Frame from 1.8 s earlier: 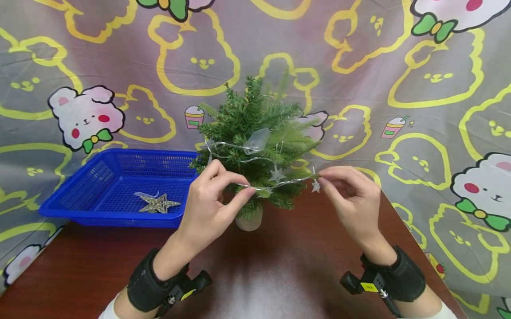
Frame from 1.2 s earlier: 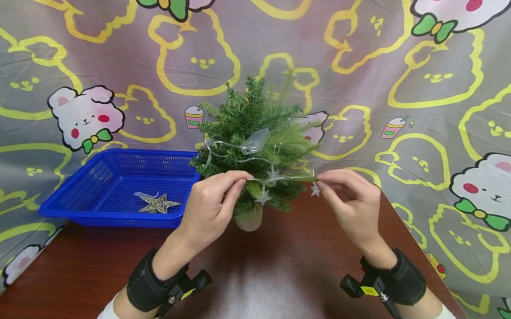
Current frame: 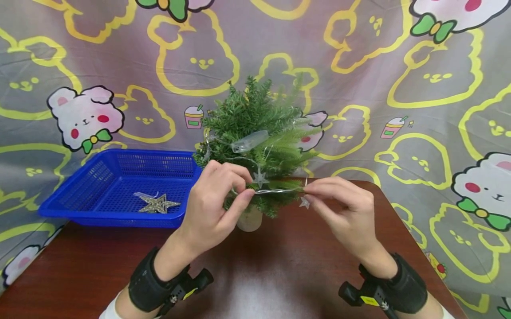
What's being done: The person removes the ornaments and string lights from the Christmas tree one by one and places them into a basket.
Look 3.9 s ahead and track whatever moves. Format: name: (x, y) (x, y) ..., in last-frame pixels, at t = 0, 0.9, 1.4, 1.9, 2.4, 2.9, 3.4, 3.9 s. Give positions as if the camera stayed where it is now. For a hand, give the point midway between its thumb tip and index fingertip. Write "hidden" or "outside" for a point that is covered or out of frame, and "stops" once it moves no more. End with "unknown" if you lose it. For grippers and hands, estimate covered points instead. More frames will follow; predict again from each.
left hand: (246, 192) (260, 187) (251, 183) (236, 180) (243, 193) (248, 175) (266, 196) (258, 198)
right hand: (308, 193) (319, 153) (311, 157) (308, 164) (308, 169) (306, 170) (304, 174) (299, 179)

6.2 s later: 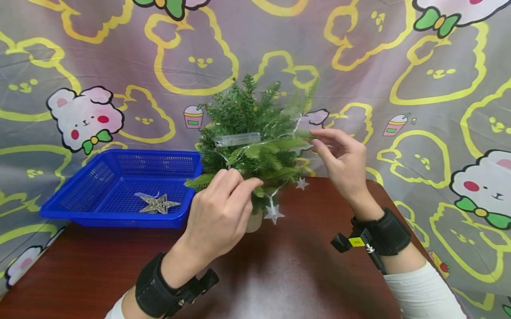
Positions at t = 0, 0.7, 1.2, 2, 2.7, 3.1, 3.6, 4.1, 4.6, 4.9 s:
left hand: (254, 186) (234, 185) (239, 191) (239, 183) (248, 183) (240, 200) (244, 197) (239, 203) (226, 199) (231, 194)
right hand: (313, 136) (314, 149) (312, 152) (309, 156) (326, 144) (322, 146) (317, 156) (319, 163) (321, 166) (321, 167)

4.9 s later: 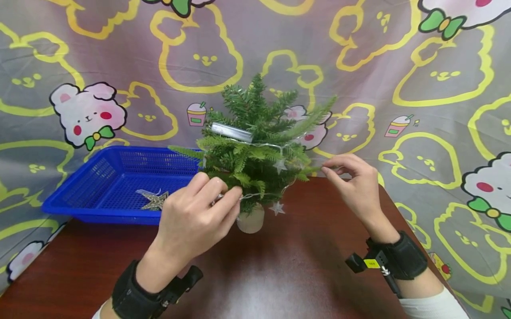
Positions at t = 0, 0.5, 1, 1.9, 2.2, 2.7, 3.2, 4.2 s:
left hand: (237, 192) (240, 204) (240, 191) (243, 200) (244, 191) (253, 206) (251, 191) (254, 190)
right hand: (325, 166) (325, 170) (326, 177) (325, 181) (324, 182) (323, 185) (319, 192) (313, 199)

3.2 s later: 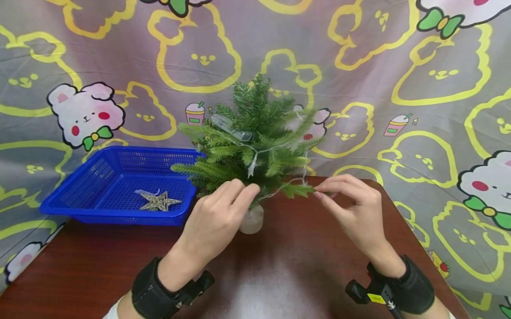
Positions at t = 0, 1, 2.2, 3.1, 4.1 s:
left hand: (250, 191) (253, 190) (251, 194) (263, 205) (242, 208)
right hand: (317, 192) (311, 199) (318, 143) (321, 154) (319, 163)

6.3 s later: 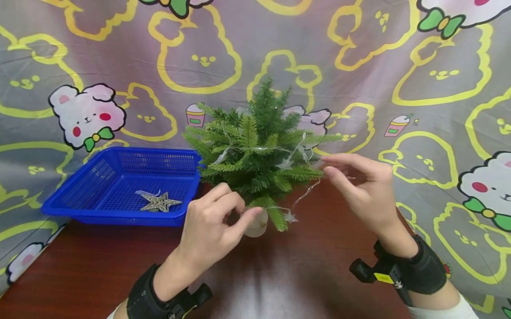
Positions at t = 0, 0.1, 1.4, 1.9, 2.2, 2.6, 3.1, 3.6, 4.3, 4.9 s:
star string lights with battery box: (267, 152) (267, 153) (266, 153) (268, 158) (269, 160) (270, 161) (268, 164) (265, 165) (262, 164) (259, 165)
left hand: (251, 213) (249, 215) (244, 198) (242, 190) (244, 190) (246, 211) (232, 206) (231, 196) (224, 170) (221, 190)
right hand: (325, 164) (332, 157) (331, 145) (332, 149) (332, 150) (332, 152) (330, 155) (327, 157) (324, 160) (322, 163)

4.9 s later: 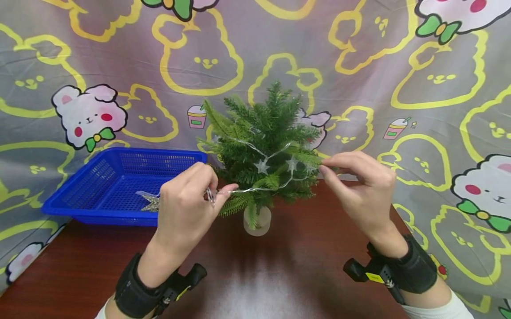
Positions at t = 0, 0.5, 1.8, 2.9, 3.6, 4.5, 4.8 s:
left hand: (224, 190) (219, 183) (240, 189) (258, 204) (262, 214) (265, 204) (256, 194)
right hand: (323, 164) (321, 165) (314, 170) (327, 163) (333, 165) (321, 176) (321, 179)

